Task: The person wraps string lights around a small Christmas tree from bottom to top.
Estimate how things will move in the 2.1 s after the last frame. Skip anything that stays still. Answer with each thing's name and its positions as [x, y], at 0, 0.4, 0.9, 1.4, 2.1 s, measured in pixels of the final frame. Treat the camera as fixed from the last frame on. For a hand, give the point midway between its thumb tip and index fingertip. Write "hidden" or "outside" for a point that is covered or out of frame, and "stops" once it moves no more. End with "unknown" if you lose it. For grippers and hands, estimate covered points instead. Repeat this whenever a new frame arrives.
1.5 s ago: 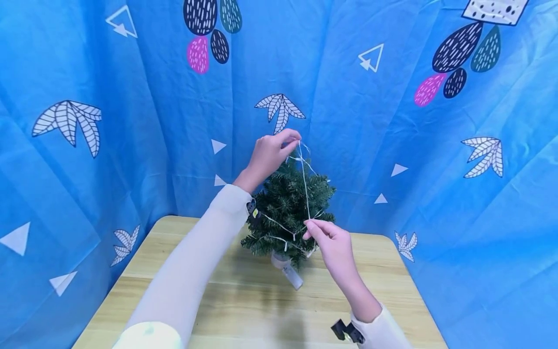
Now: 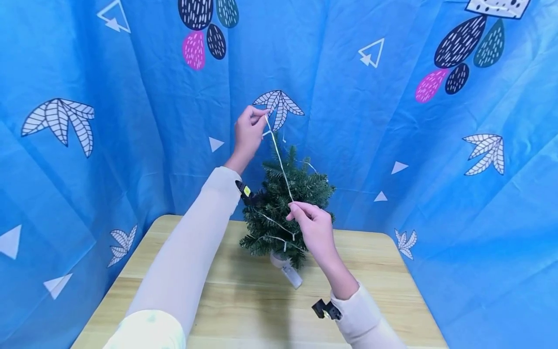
white string lights: [289, 188] [279, 194] [289, 204] [301, 200] [305, 210]
left hand: [263, 113] [238, 132] [234, 171] [262, 201] [283, 206]
right hand: [286, 206] [282, 214] [314, 221] [352, 190] [317, 160]

